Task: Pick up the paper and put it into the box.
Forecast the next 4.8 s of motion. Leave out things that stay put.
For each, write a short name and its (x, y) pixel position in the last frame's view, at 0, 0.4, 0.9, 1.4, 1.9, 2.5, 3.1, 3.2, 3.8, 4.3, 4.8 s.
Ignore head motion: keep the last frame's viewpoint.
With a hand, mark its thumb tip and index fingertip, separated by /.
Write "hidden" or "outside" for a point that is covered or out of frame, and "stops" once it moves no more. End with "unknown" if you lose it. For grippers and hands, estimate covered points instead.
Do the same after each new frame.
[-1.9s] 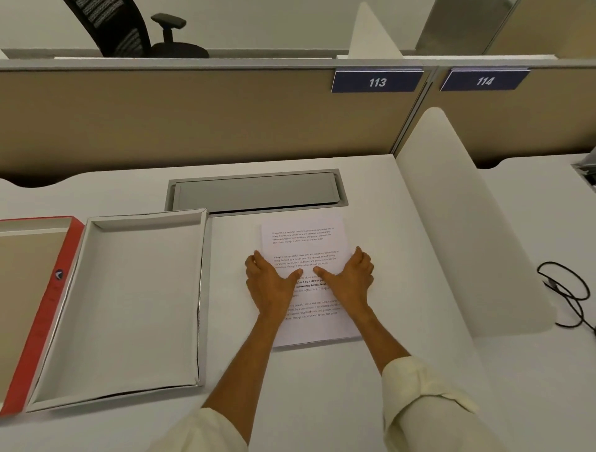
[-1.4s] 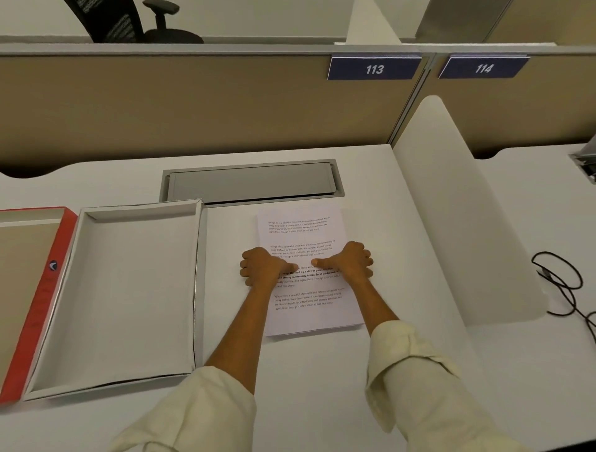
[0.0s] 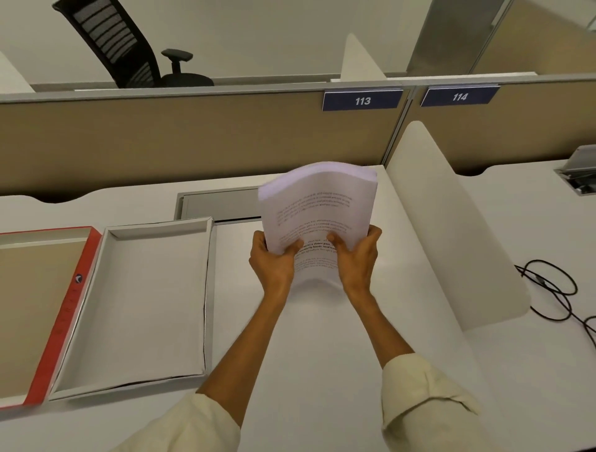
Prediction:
stack of printed paper: (317, 228) (320, 243) (321, 249) (318, 242) (293, 252) (212, 268) (130, 284) (124, 285) (131, 294) (139, 295) (135, 297)
left hand: (302, 238)/(278, 231) (303, 251)/(280, 245) (304, 252)/(274, 232) (301, 249)/(275, 234) (276, 241)/(252, 234) (198, 256)/(178, 248) (125, 274)/(107, 268) (120, 277)/(102, 270) (124, 289)/(109, 283) (127, 294)/(114, 286) (126, 297)/(103, 281)
right hand: (329, 233)/(359, 228) (334, 248)/(361, 239) (327, 256)/(364, 237) (324, 251)/(358, 240) (304, 243)/(333, 234) (229, 256)/(260, 245) (152, 271)/(187, 258) (146, 273)/(180, 259) (163, 285)/(183, 276) (171, 287)/(191, 277) (170, 293)/(192, 275)

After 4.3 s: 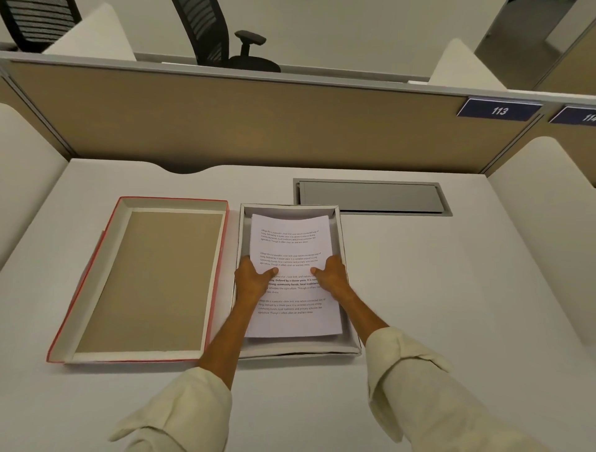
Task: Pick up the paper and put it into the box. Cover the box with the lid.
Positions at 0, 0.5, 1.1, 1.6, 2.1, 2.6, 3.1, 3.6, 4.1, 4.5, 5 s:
red-edged box lid: (153, 278) (153, 278) (153, 278) (153, 278) (153, 278) (153, 278) (153, 278) (153, 278) (160, 279) (155, 278) (158, 259)
left hand: (277, 270)/(258, 261) (279, 273)/(252, 255) (280, 270)/(254, 249) (301, 314)/(296, 310) (307, 317)/(299, 308) (306, 321)/(297, 309) (301, 328)/(297, 315) (157, 271)/(144, 254) (86, 309)/(64, 293) (55, 316)/(58, 301) (61, 282)/(55, 262)
right hand: (312, 269)/(325, 262) (313, 275)/(330, 259) (313, 270)/(328, 262) (297, 222)/(296, 212) (295, 215)/(289, 219) (293, 218)/(288, 218) (292, 214)/(286, 212) (234, 252)/(242, 233) (194, 313)/(207, 283) (203, 317)/(208, 289) (111, 249)/(126, 254)

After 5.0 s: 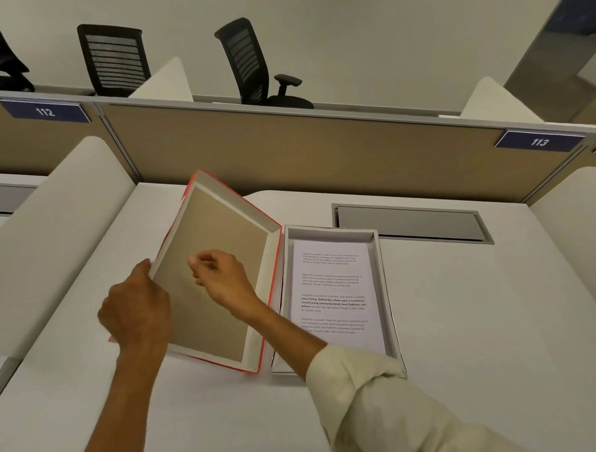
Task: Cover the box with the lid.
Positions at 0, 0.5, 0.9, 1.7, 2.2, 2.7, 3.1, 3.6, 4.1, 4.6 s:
red-edged box lid: (212, 272) (229, 274) (239, 263) (336, 289) (337, 297) stops
left hand: (146, 283)/(142, 266) (199, 269)/(188, 255) (204, 265)/(202, 263) (284, 285)/(277, 274) (289, 293)/(278, 278) (288, 294)/(277, 279) (292, 293)/(276, 279) (328, 302)/(305, 274) stops
right hand: (189, 257)/(196, 263) (194, 246)/(195, 250) (256, 235)/(254, 237) (404, 279)/(403, 271) (397, 302)/(399, 290) (391, 299)/(393, 287) (387, 298)/(395, 287) (356, 308)/(374, 279) stops

